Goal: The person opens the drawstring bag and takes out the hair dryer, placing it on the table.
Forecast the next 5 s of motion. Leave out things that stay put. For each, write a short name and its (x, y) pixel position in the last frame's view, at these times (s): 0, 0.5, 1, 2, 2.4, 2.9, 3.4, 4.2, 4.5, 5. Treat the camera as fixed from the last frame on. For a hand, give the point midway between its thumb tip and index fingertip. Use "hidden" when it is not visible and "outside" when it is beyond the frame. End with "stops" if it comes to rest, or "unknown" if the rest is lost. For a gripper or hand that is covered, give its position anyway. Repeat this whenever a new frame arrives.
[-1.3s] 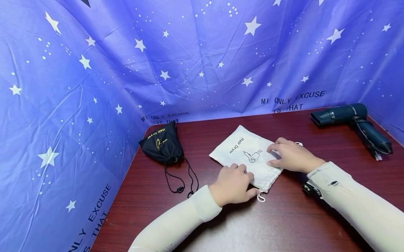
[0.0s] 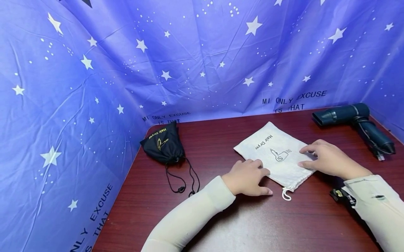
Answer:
white drawstring bag: (278, 154) (289, 154) (299, 154) (314, 152) (316, 150) stops
left hand: (277, 184) (289, 185) (299, 184) (314, 182) (317, 180) (318, 178) (316, 177) (236, 138) (221, 135) (202, 134)
right hand: (305, 159) (317, 160) (328, 159) (346, 159) (349, 157) (350, 155) (351, 154) (326, 146) (307, 139) (276, 132)

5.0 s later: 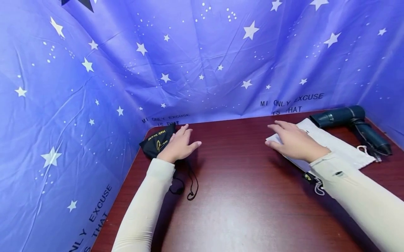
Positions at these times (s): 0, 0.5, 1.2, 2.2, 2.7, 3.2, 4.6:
black drawstring bag: (161, 144) (161, 144) (161, 144) (162, 145) (163, 146) (167, 147) (184, 150)
left hand: (201, 136) (183, 134) (163, 135) (159, 134) (160, 137) (164, 138) (180, 141)
right hand: (273, 134) (246, 135) (205, 149) (175, 150) (178, 159) (183, 160) (205, 165)

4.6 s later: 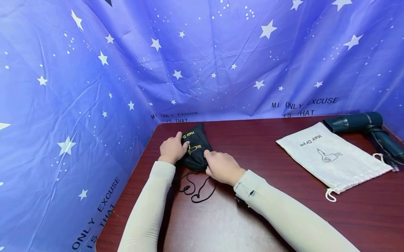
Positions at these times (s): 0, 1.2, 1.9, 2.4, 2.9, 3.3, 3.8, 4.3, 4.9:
black drawstring bag: (194, 148) (213, 151) (224, 153) (232, 157) (237, 160) stops
left hand: (190, 139) (208, 141) (219, 143) (228, 145) (232, 148) (232, 147) (232, 163) (243, 185) (245, 185)
right hand: (215, 164) (235, 171) (245, 173) (251, 177) (255, 179) (257, 180) (263, 180) (265, 185) (265, 187)

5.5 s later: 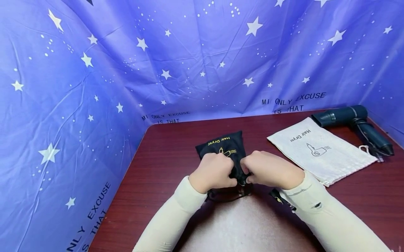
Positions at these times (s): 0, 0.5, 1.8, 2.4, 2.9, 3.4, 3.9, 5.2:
black drawstring bag: (226, 155) (225, 152) (230, 147) stops
left hand: (233, 179) (229, 172) (227, 155) (224, 157) (224, 157) (227, 156) (228, 157) (223, 156)
right hand: (255, 179) (250, 174) (243, 150) (246, 152) (246, 152) (248, 148) (245, 150) (251, 151)

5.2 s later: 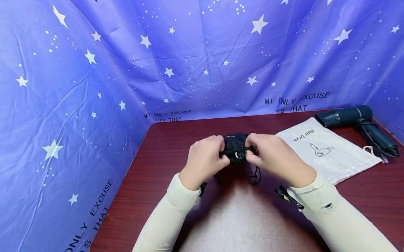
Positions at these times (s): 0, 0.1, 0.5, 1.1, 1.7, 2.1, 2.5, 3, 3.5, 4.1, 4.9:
white hair dryer: (237, 155) (237, 155) (238, 155) (240, 155) (242, 156) (241, 155) (243, 156) (244, 155) (245, 155) stops
right hand: (255, 150) (255, 150) (256, 150) (258, 149) (260, 150) (261, 149) (263, 149) (265, 148) (267, 147) (267, 147) (271, 147)

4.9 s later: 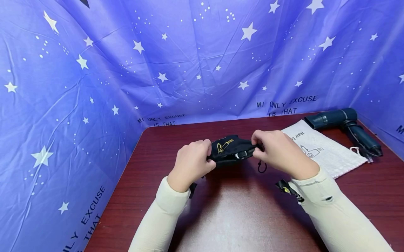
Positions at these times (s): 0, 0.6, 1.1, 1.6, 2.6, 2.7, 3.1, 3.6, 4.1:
black drawstring bag: (229, 148) (229, 148) (228, 149) (228, 149) (226, 150) (226, 150) (225, 153) stops
white hair dryer: (239, 155) (240, 156) (240, 158) (241, 158) (244, 162) (245, 162) (244, 164) (240, 169) (238, 170)
left hand: (212, 159) (211, 159) (212, 161) (212, 155) (218, 168) (219, 169) (225, 172) (225, 181) (207, 151)
right hand: (262, 149) (263, 149) (263, 149) (262, 144) (264, 149) (263, 149) (263, 152) (262, 162) (255, 164)

